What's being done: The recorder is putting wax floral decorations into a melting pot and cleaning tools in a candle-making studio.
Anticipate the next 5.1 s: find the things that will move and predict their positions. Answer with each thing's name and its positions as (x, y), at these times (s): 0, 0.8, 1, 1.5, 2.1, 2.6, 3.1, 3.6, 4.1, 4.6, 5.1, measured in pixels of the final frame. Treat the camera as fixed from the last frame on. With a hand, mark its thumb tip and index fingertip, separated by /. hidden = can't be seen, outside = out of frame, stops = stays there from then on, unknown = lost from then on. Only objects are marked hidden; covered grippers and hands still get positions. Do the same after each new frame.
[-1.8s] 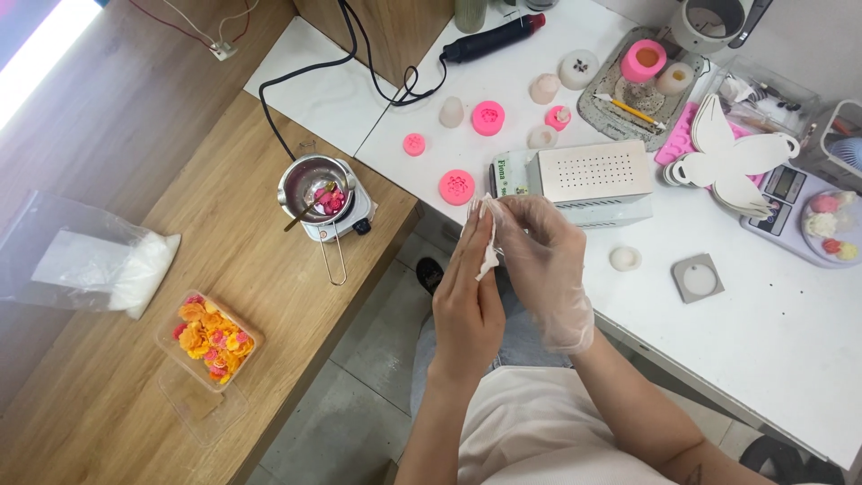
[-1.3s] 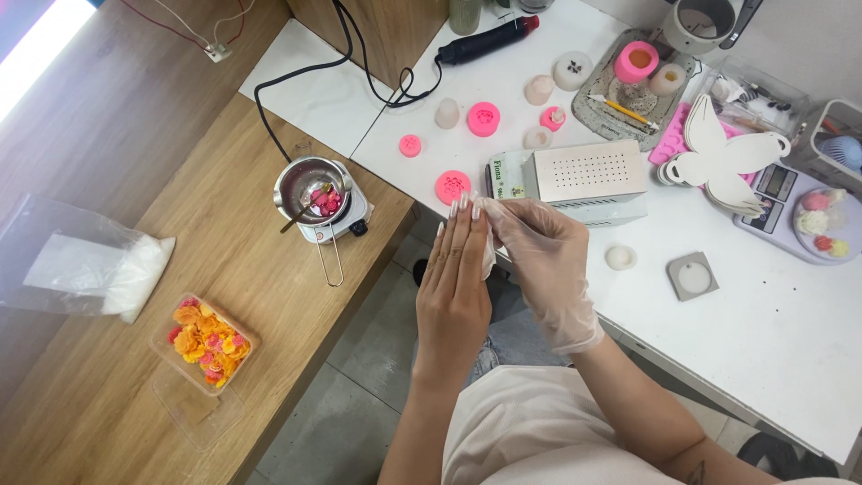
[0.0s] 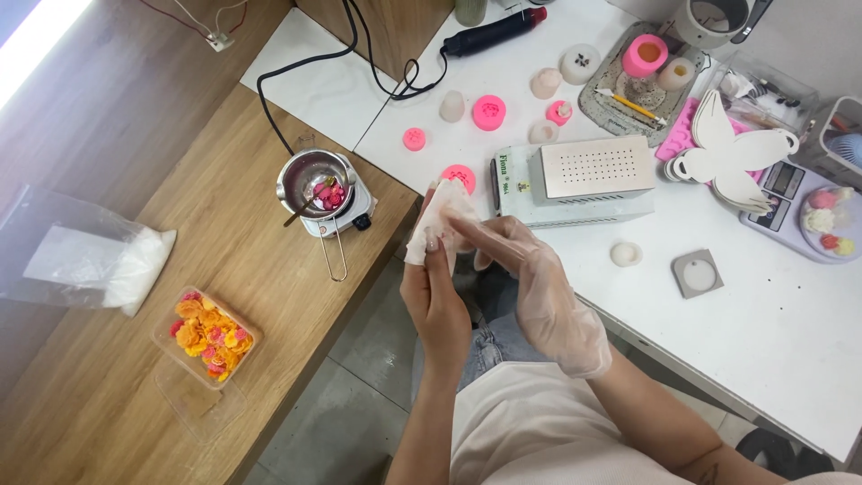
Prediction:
white tissue with pink stains: (439, 218) (465, 236) (468, 236) (473, 235) (469, 231) (472, 226) (463, 225) (450, 233) (424, 237) (441, 233) (452, 232)
left hand: (433, 243)/(435, 206) (449, 248)/(460, 214) (452, 250)/(464, 217) (465, 252)/(473, 222) (450, 255)/(464, 226) (452, 262)/(456, 229) (451, 261)/(443, 216) (426, 259)/(451, 261) (392, 258)/(413, 234) (415, 252)/(411, 215) (441, 256)/(458, 227)
right hand: (528, 249)/(459, 214) (533, 209)/(526, 235) (532, 211)/(517, 225) (502, 237)/(502, 210) (470, 265)/(477, 238) (472, 268)/(476, 244) (468, 267)/(461, 233) (485, 263)/(467, 228) (531, 210)/(475, 211) (495, 251)/(476, 218) (506, 254)/(489, 212)

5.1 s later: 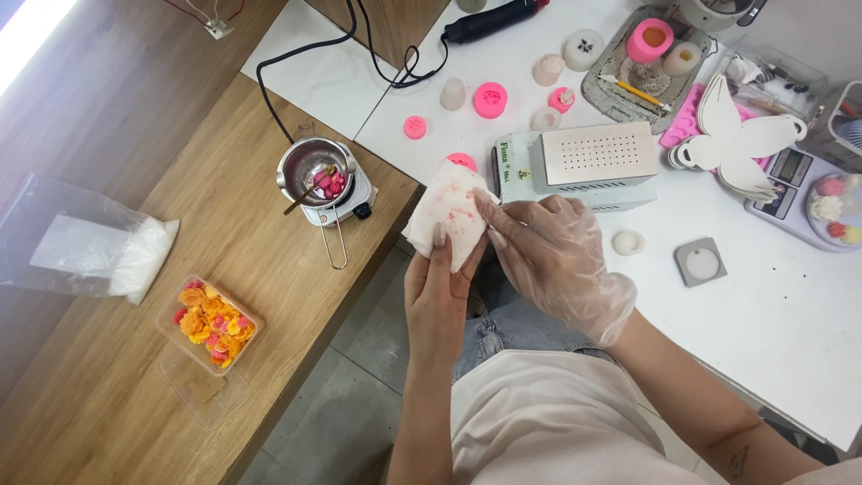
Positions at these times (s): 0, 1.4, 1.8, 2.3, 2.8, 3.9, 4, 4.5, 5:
white tissue with pink stains: (448, 216) (428, 216) (425, 219) (458, 234) (460, 248) (460, 240) (459, 239) (464, 242) (465, 228)
left hand: (437, 240)/(455, 211) (408, 234)/(434, 211) (408, 237)/(437, 221) (445, 259)/(456, 223) (445, 265)/(393, 207) (436, 257)/(450, 235) (433, 252)/(450, 227) (446, 257)/(455, 229) (442, 248)/(450, 220)
right hand: (501, 236)/(483, 193) (480, 208)/(474, 201) (459, 214)/(462, 207) (500, 224)/(483, 164) (602, 154)/(498, 169) (508, 228)/(496, 169) (506, 236)/(488, 194) (504, 240)/(496, 225) (511, 229)/(498, 198)

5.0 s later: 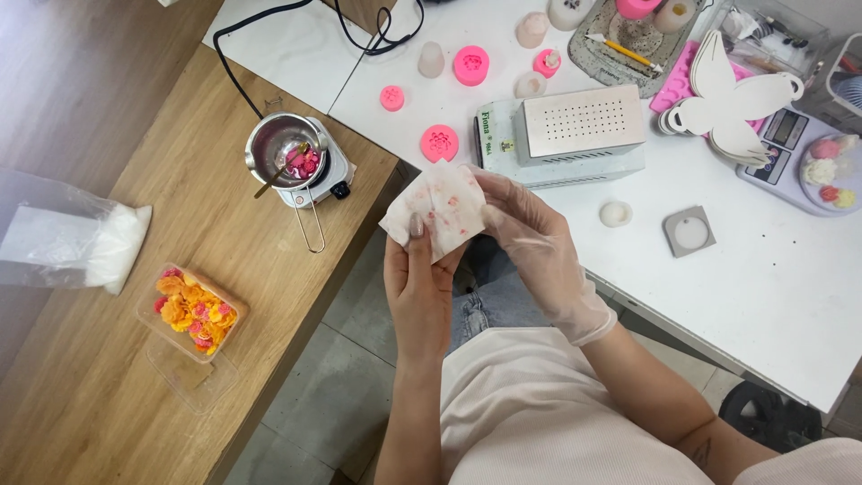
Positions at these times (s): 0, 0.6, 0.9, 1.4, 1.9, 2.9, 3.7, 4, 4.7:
white tissue with pink stains: (436, 210) (459, 222) (449, 204) (458, 205) (460, 205) (494, 189) (513, 182) (503, 181) (503, 222)
left hand: (413, 231)/(422, 201) (450, 244)/(454, 216) (431, 226)/(440, 196) (441, 218)/(456, 199) (433, 215)/(436, 179) (480, 213)/(444, 164) (488, 220)/(457, 209) (504, 230)/(441, 195) (477, 237)/(469, 228)
right hand: (484, 210)/(471, 176) (503, 201)/(488, 193) (483, 207)/(472, 184) (500, 175)/(465, 155) (486, 173)/(478, 168) (539, 157)/(515, 148) (546, 177)/(545, 168) (537, 189)/(537, 185) (569, 211)/(561, 197)

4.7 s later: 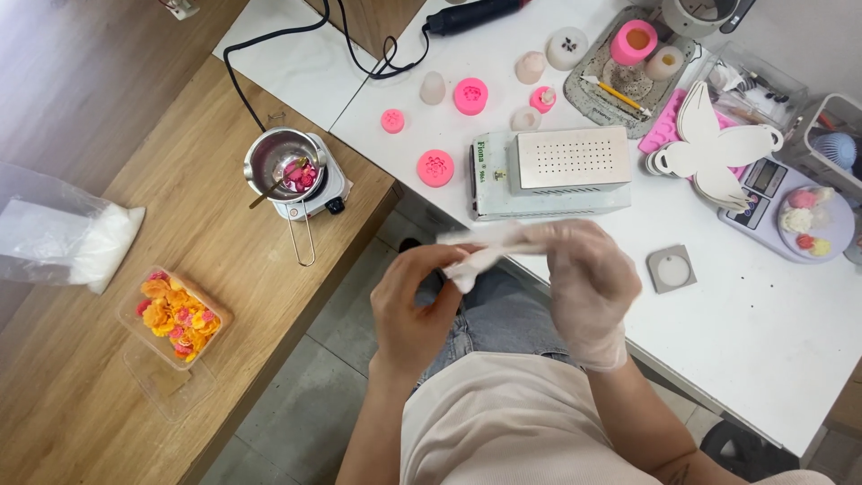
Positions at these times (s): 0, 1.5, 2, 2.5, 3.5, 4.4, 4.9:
white tissue with pink stains: (488, 253) (438, 242) (434, 242) (437, 246) (429, 254) (431, 241) (446, 262)
left hand: (462, 266)/(455, 257) (436, 253)/(446, 245) (427, 250)/(441, 241) (419, 249)/(439, 236) (422, 261)/(440, 251) (418, 271)/(432, 254) (454, 262)/(465, 248)
right hand: (550, 248)/(543, 235) (480, 239)/(467, 215) (481, 230)/(466, 206) (460, 284)/(445, 255) (477, 237)/(462, 243) (472, 312)/(456, 253) (476, 315)/(475, 270)

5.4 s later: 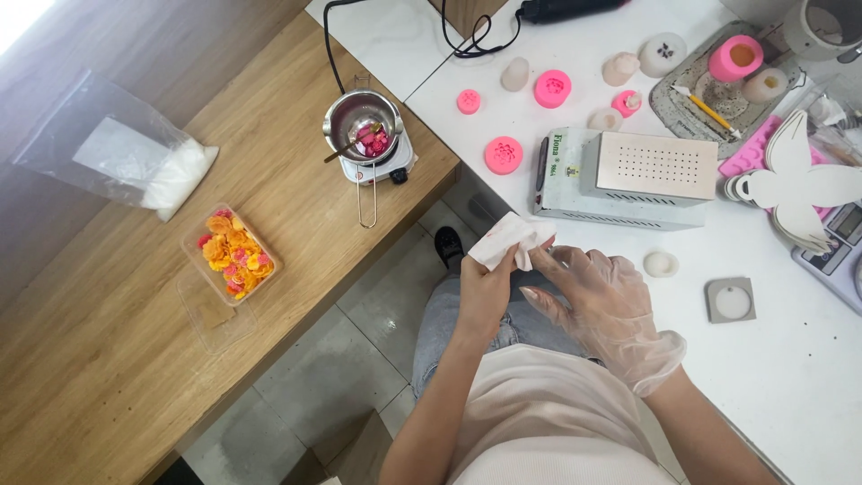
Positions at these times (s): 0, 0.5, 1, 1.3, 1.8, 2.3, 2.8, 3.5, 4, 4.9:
white tissue with pink stains: (510, 238) (502, 231) (507, 227) (511, 219) (513, 235) (518, 223) (513, 227) (522, 227) (518, 264) (340, 225)
left hand: (515, 245)/(522, 232) (501, 235)/(513, 230) (478, 220)/(506, 224) (488, 221)/(514, 216) (499, 232)/(527, 226) (510, 246)/(518, 222) (509, 246)/(519, 227) (496, 242)/(500, 220) (492, 243)/(486, 224) (338, 217)/(333, 212)
right hand: (529, 299)/(536, 248) (515, 294)/(525, 242) (520, 295)/(515, 258) (550, 248)/(584, 190) (556, 227)/(536, 244) (557, 230)/(544, 216) (544, 237)/(537, 218) (556, 233)/(541, 219) (568, 244)/(544, 257) (406, 187)/(402, 173)

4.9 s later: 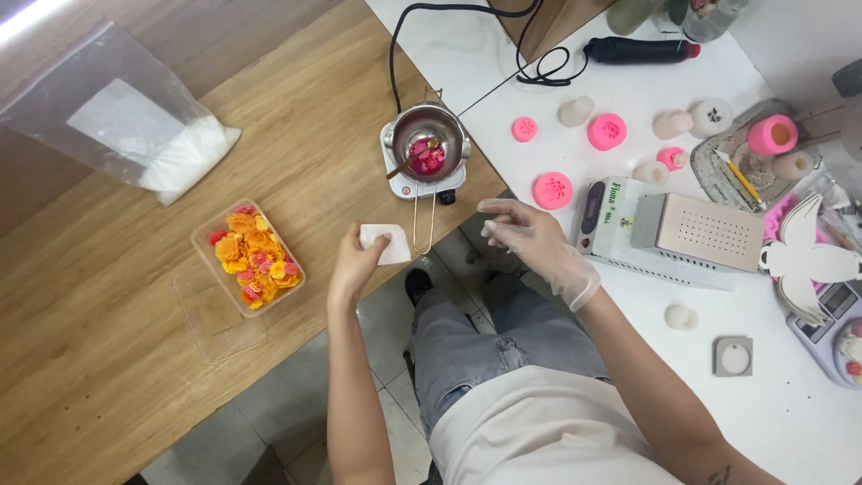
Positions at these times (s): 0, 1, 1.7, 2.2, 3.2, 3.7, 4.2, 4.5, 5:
white tissue with pink stains: (385, 242) (415, 222) (409, 217) (411, 215) (425, 228) (426, 227) (442, 212) (445, 213) (434, 221)
left hand: (386, 235)/(378, 226) (390, 198)/(427, 205) (384, 196)/(429, 206) (398, 191)/(431, 210) (402, 204)/(431, 230) (410, 211)/(417, 226) (424, 195)/(435, 202) (425, 202)/(445, 208) (420, 211)/(432, 210)
right hand: (491, 225)/(482, 207) (437, 207)/(440, 211) (431, 206)/(436, 211) (435, 200)/(431, 198) (439, 204)/(442, 209) (465, 188)/(459, 194) (458, 196)/(451, 192) (462, 192)/(455, 194) (452, 198)/(449, 199)

